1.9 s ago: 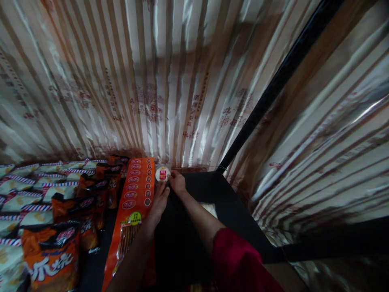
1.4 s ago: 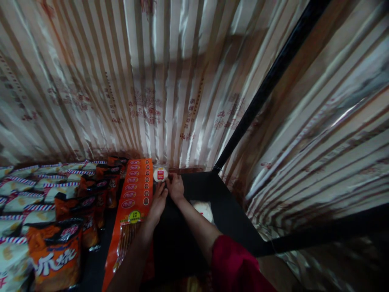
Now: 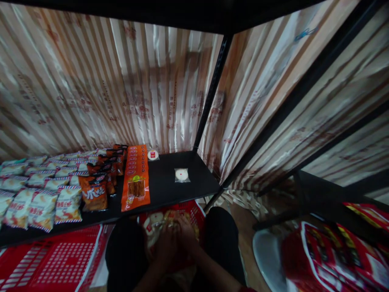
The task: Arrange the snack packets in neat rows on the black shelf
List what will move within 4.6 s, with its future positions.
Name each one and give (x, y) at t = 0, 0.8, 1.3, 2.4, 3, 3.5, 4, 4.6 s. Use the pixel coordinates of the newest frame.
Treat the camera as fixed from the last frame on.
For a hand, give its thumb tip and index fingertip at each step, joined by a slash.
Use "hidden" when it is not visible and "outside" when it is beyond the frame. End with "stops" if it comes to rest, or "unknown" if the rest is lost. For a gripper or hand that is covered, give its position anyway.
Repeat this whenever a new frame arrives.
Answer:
round white rice cake packet with red label: hidden hidden hidden (163, 235) (170, 230) (171, 232) (173, 231) (169, 215)
left hand: (173, 234)/(175, 228) (170, 253)/(172, 241) (170, 246)/(172, 244) (160, 232)/(159, 230) (166, 227)/(165, 229) (170, 229)/(167, 229) (171, 227)/(167, 226) (164, 212)/(161, 211)
right hand: (180, 227)/(173, 224) (179, 241)/(176, 233) (174, 242)/(170, 235) unknown

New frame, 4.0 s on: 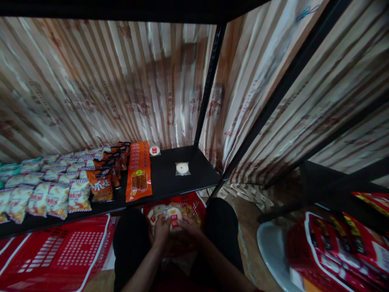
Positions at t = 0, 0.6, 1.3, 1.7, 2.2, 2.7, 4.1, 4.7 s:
round white rice cake packet with red label: (174, 218) (169, 204) (168, 182) (164, 175) (161, 171) (160, 166) (157, 155) (157, 154)
left hand: (172, 215)/(169, 214) (165, 201)/(162, 200) (162, 188)/(158, 182) (162, 183)/(160, 177) (162, 179)/(159, 173) (162, 179)/(161, 171) (159, 166)/(159, 159) (159, 165)/(158, 158)
right hand: (178, 220)/(175, 219) (175, 205)/(171, 208) (169, 187)/(170, 185) (168, 181)/(167, 177) (166, 176)/(166, 173) (165, 170)/(166, 169) (162, 158)/(162, 158) (162, 156)/(162, 156)

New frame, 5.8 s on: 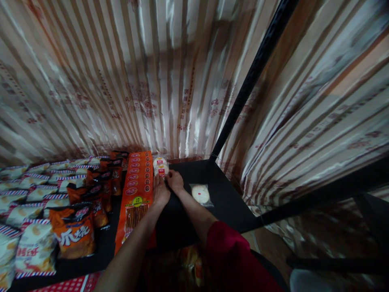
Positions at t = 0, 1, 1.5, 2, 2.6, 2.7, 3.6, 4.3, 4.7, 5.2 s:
round white rice cake packet with red label: hidden hidden hidden hidden (163, 261) (163, 261) (174, 267) (182, 276) (183, 283) (181, 285)
left hand: (163, 187)/(162, 176) (171, 196)/(173, 189) (176, 223)/(181, 211) (184, 276)/(187, 254) (166, 289)/(167, 267) (163, 288)/(165, 267) outside/(177, 279) outside/(178, 281) outside/(185, 284) outside
right hand: (168, 175)/(167, 173) (173, 188)/(169, 184) (179, 209)/(171, 206) (188, 255)/(175, 249) (178, 272)/(171, 262) (177, 272)/(169, 264) unknown

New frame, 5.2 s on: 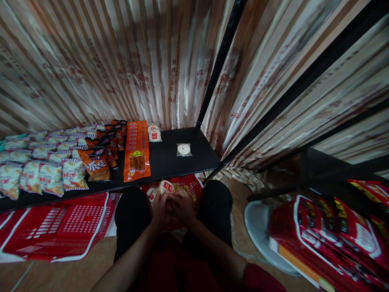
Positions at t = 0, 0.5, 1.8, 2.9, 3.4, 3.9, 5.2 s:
round white rice cake packet with red label: (167, 188) (166, 188) (164, 179) (163, 156) (160, 150) (159, 145) (156, 139)
left hand: (169, 197)/(169, 195) (162, 188)/(166, 187) (168, 185)/(166, 181) (161, 166)/(159, 159) (161, 161)/(159, 155) (161, 154)/(159, 148) (158, 147)/(159, 145)
right hand: (170, 200)/(165, 196) (172, 198)/(167, 196) (174, 174)/(174, 167) (168, 156)/(166, 154) (166, 152)/(164, 149) (164, 146)/(164, 143) (158, 138)/(161, 138)

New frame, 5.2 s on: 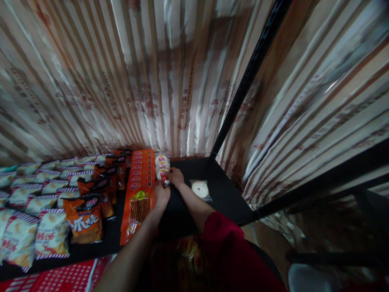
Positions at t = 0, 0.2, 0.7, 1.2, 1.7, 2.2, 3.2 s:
left hand: (166, 186)/(167, 183) (166, 186)/(167, 182) (165, 182)/(166, 178) (165, 178)/(164, 172) (166, 177)/(162, 169) (165, 178)/(164, 168) (169, 188)/(173, 179)
right hand: (165, 172)/(168, 172) (166, 172)/(168, 171) (167, 169)/(169, 169) (166, 170)/(169, 167) (165, 170)/(169, 166) (165, 170)/(169, 166) (173, 176)/(172, 172)

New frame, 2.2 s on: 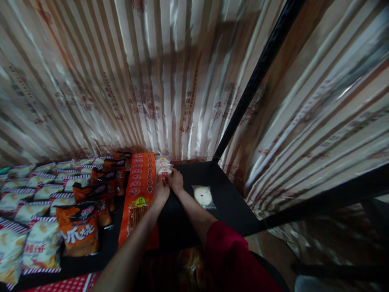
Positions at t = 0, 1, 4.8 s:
left hand: (166, 183)/(165, 173) (170, 194)/(174, 184) (169, 269)/(168, 272)
right hand: (166, 174)/(170, 170) (175, 182)/(173, 176) unknown

